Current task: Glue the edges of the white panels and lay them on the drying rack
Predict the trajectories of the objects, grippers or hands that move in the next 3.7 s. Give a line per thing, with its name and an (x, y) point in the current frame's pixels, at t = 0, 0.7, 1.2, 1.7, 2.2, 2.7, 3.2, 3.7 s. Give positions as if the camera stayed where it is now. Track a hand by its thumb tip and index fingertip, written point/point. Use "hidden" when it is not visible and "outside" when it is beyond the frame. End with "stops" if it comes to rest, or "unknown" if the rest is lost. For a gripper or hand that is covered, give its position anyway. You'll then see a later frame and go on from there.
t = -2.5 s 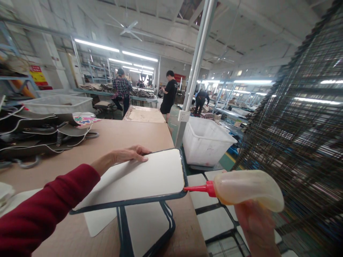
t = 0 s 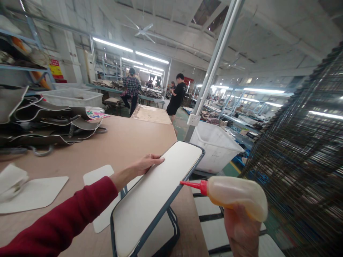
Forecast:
glue squeeze bottle with red nozzle: (235, 196) (232, 201) (227, 207) (226, 206) (309, 184) (284, 178) (266, 183) (231, 168)
white panel with dark blue border: (154, 194) (162, 187) (164, 182) (164, 173) (149, 185) (154, 184) (161, 185) (175, 188)
left hand: (167, 161)/(168, 162) (172, 157)/(171, 159) (174, 155)/(170, 156) (170, 149)/(166, 151) (165, 157)/(165, 153) (169, 159)/(171, 156) (173, 161)/(172, 159) (179, 167)/(180, 160)
right hand: (236, 197)/(242, 193) (233, 205)/(238, 200) (229, 210)/(232, 197) (235, 208)/(228, 196) (321, 189)/(315, 170) (291, 183)/(290, 166) (268, 185)/(266, 174) (233, 169)/(240, 164)

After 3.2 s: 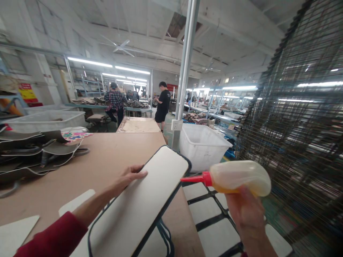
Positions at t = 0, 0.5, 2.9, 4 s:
glue squeeze bottle with red nozzle: (237, 178) (210, 168) (173, 173) (179, 166)
white panel with dark blue border: (140, 203) (158, 202) (114, 217) (143, 199)
left hand: (151, 173)/(153, 171) (159, 177)/(162, 170) (109, 172)/(116, 172) (140, 177)/(149, 165)
right hand: (237, 180)/(238, 169) (210, 169)/(218, 163) (174, 171)/(175, 165) (178, 168)/(184, 161)

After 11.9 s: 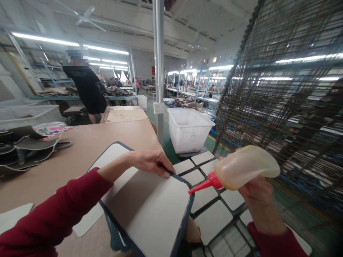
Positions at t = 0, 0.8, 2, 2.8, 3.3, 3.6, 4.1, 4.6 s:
glue squeeze bottle with red nozzle: (243, 168) (238, 168) (238, 177) (240, 175) (241, 175) (237, 169) (231, 164) (226, 163)
white panel with dark blue border: (145, 203) (141, 199) (141, 190) (137, 188) (137, 195) (143, 191) (148, 191) (147, 195)
left hand: (173, 183)/(177, 184) (167, 170)/(165, 177) (167, 162)/(166, 169) (160, 156)/(160, 161) (158, 153)/(160, 155) (159, 152)/(159, 155) (160, 152)/(158, 154) (159, 152)/(156, 155)
right hand: (249, 173)/(243, 151) (244, 173)/(239, 156) (244, 180)/(238, 159) unknown

